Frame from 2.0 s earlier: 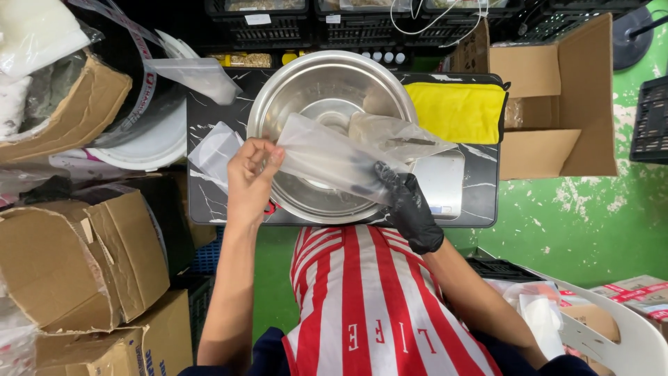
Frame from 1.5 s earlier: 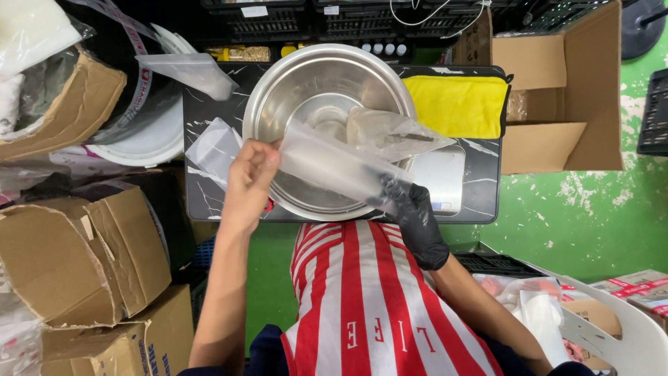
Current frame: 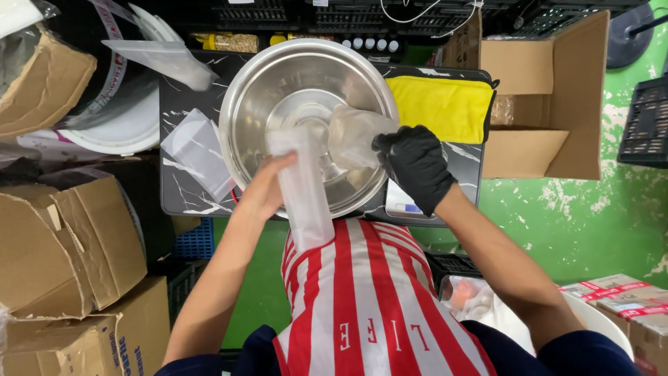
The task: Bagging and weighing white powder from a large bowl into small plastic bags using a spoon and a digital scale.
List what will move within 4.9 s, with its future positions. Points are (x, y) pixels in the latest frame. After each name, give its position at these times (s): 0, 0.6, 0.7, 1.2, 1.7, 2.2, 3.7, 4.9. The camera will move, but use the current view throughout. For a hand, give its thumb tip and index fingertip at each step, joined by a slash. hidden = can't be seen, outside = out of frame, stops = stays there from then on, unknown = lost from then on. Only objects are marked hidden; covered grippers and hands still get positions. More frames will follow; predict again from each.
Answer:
small translucent plastic bag: (301, 188) (300, 185) (300, 187) (318, 185) (333, 181) (336, 179) (333, 171) (307, 162)
clear supply bag of white powder: (363, 138) (368, 139) (368, 138) (365, 148) (364, 148) (367, 144) (376, 145) (376, 145)
long metal spoon: (381, 138) (381, 138) (381, 138) (381, 138) (382, 138) (383, 137) (419, 143) (415, 141)
left hand: (299, 157)/(293, 153) (280, 144)/(296, 144) (277, 147)/(295, 147) (294, 151)/(312, 153) (306, 151)/(320, 157) (308, 151)/(324, 155) (308, 141)/(325, 142) (309, 148)/(292, 129)
right hand: (377, 149)/(394, 142) (378, 168)/(380, 145) (379, 173)/(381, 165) (377, 180)/(373, 177) (383, 146)/(390, 139) (388, 138)/(391, 129) (443, 128)/(439, 125) (451, 130)/(456, 115)

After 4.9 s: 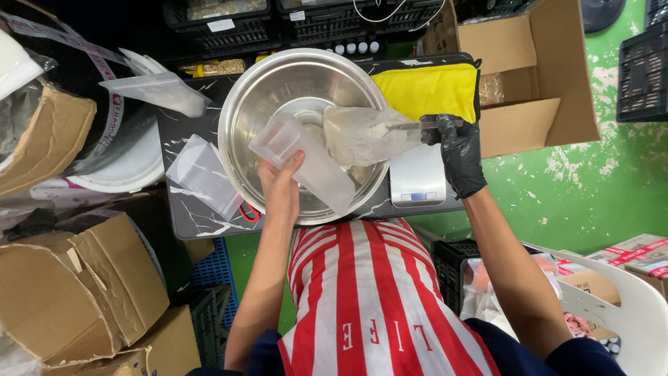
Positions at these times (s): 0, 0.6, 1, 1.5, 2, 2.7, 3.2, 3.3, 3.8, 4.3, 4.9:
small translucent plastic bag: (305, 163) (307, 166) (308, 166) (317, 153) (324, 151) (333, 143) (309, 151) (309, 152) (309, 152) stops
long metal spoon: (405, 126) (410, 127) (409, 122) (420, 131) (455, 134) (388, 137) (380, 127) (383, 125) (380, 125) (384, 132) (391, 143)
left hand: (304, 148)/(286, 134) (314, 155)/(298, 132) (316, 157)/(299, 132) (339, 174)/(304, 122) (343, 179)/(324, 114) (349, 163)/(324, 115) (332, 170)/(298, 130) stops
right hand: (438, 110)/(440, 95) (437, 114)/(448, 93) (435, 105)/(435, 94) (446, 120)/(440, 124) (515, 129)/(501, 128) (404, 138)/(401, 143) (395, 131)/(393, 128) (389, 130)/(388, 127) (387, 129)/(383, 121) (427, 102)/(400, 104) (385, 128)/(390, 126)

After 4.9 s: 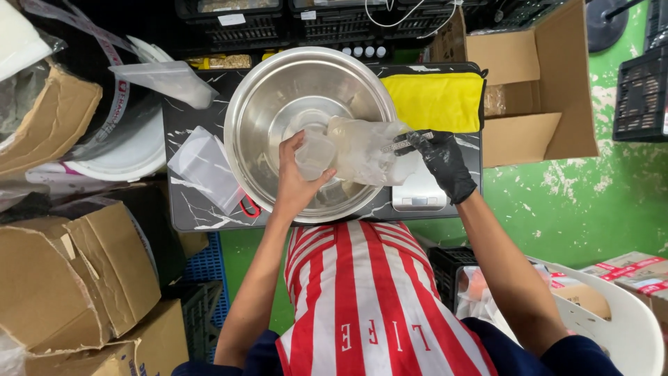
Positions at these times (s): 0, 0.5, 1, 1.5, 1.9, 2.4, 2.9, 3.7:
small translucent plastic bag: (314, 155) (316, 153) (321, 153) (331, 149) (327, 151) (337, 149) (351, 149) (310, 140)
long metal spoon: (397, 145) (407, 119) (417, 126) (429, 127) (427, 129) (470, 132) (398, 142) (474, 129)
left hand: (336, 173)/(303, 131) (337, 174)/(305, 132) (341, 173)/(310, 128) (349, 173)/(322, 122) (346, 175)/(317, 124) (351, 174)/(332, 121) (361, 180)/(342, 117) (336, 166)/(278, 116)
right hand: (391, 131)/(396, 128) (408, 110)/(411, 113) (434, 107)/(432, 106) (452, 110)/(446, 114) (450, 113)/(445, 116) (529, 124)/(516, 124) (407, 127)/(408, 131) (514, 121)/(506, 119)

